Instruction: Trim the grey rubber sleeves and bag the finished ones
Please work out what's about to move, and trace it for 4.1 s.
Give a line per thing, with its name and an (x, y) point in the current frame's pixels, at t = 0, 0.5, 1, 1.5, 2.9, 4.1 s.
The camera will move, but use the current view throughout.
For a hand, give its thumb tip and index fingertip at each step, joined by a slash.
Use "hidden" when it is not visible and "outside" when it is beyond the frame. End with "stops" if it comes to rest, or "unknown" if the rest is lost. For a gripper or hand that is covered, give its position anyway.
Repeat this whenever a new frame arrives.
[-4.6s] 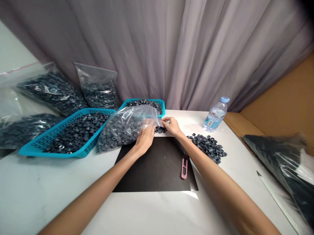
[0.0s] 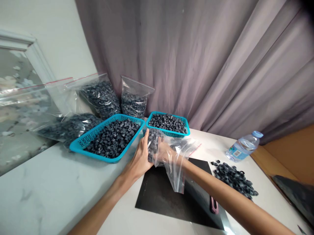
clear zip bag of grey sleeves: (166, 150) (166, 150) (166, 142) (168, 142) (169, 150) (166, 148)
handful of grey rubber sleeves: hidden (153, 141) (165, 134) (175, 133) (212, 157) (184, 171)
left hand: (156, 156)/(147, 130) (153, 156)/(144, 128) (151, 149)/(146, 133) (152, 149)/(147, 136) (151, 150)/(151, 140) (150, 147)/(148, 137)

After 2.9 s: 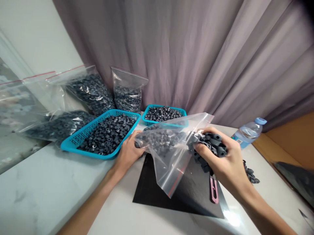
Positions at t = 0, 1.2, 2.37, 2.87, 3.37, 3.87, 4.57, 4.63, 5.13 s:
clear zip bag of grey sleeves: (166, 144) (163, 141) (156, 127) (158, 130) (159, 132) stops
handful of grey rubber sleeves: (209, 149) (181, 163) (181, 165) (186, 169) stops
left hand: (147, 144)/(147, 134) (146, 142)/(143, 132) (143, 139)/(140, 130) stops
right hand: (197, 141)/(198, 140) (174, 165)/(173, 152) (178, 189)/(176, 149) (184, 143)/(180, 142) (178, 145)/(179, 145) (180, 150)/(179, 151) (177, 144)/(177, 144) (176, 144)/(177, 144) (181, 145)/(180, 147)

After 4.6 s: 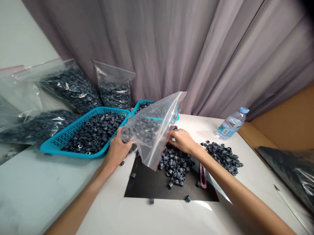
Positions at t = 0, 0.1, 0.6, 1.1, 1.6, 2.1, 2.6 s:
right hand: (167, 139)/(168, 139) (166, 140)/(167, 140) (171, 140)/(170, 142) (200, 152)/(195, 147) (193, 147)/(187, 147) (168, 138)/(164, 137) (201, 151)/(199, 149)

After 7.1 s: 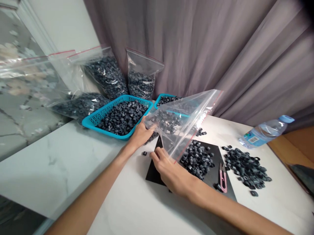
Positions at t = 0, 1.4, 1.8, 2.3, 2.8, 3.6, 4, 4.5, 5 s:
clear zip bag of grey sleeves: (178, 123) (174, 124) (175, 124) (176, 126) (165, 113) (149, 97) (145, 93) stops
left hand: (158, 123)/(156, 120) (160, 122)/(154, 117) (162, 121)/(155, 116) (162, 122)/(157, 116) (158, 118)/(155, 116) (154, 115)/(152, 115) (149, 108)/(148, 109) (146, 142)/(143, 138) (176, 136)/(181, 132)
right hand: (162, 168)/(149, 161) (189, 143)/(191, 146) (194, 148)/(192, 148) (182, 186)/(177, 169) (181, 170)/(180, 165) (214, 195)/(208, 193) (209, 193)/(204, 191) (210, 186)/(205, 181) (210, 177)/(206, 174)

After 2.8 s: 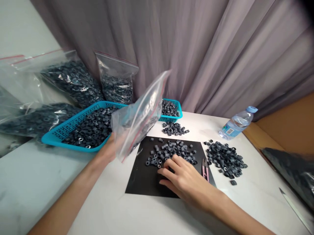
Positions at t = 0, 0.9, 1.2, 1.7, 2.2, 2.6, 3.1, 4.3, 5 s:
clear zip bag of grey sleeves: (138, 122) (117, 106) (111, 104) (109, 104) stops
left hand: (134, 126)/(134, 124) (131, 123)/(131, 123) (123, 117)/(125, 118) (122, 155)/(120, 151) (159, 141)/(164, 136) (162, 139)/(163, 140) (168, 148)/(166, 151) (175, 150)/(174, 148) (151, 145)/(156, 142)
right hand: (163, 179)/(161, 174) (196, 200)/(191, 198) (192, 198)/(188, 196) (193, 190)/(188, 186) (193, 180)/(188, 177) (194, 179)/(190, 178) (195, 175)/(192, 172) (194, 180)/(191, 177) (196, 176)/(193, 174)

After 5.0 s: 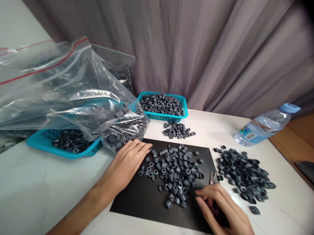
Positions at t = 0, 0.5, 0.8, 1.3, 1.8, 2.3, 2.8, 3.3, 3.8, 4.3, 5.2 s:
left hand: (146, 152)/(154, 148) (157, 149)/(156, 144) (161, 152)/(165, 148) (162, 155)/(167, 148) (164, 142)/(162, 136) (165, 127)/(166, 122) (169, 151)/(169, 151) (171, 146)/(167, 148) (166, 145)/(172, 147) (168, 152)/(166, 140) (164, 147)/(170, 143)
right hand: (201, 200)/(197, 197) (200, 198)/(196, 196) (202, 200)/(197, 195) (203, 197)/(198, 193) (193, 162)/(191, 164) (169, 123)/(166, 122) (171, 146)/(169, 146) (176, 141)/(177, 143) (179, 144)/(180, 145) (174, 150)/(172, 147) (171, 142)/(173, 143)

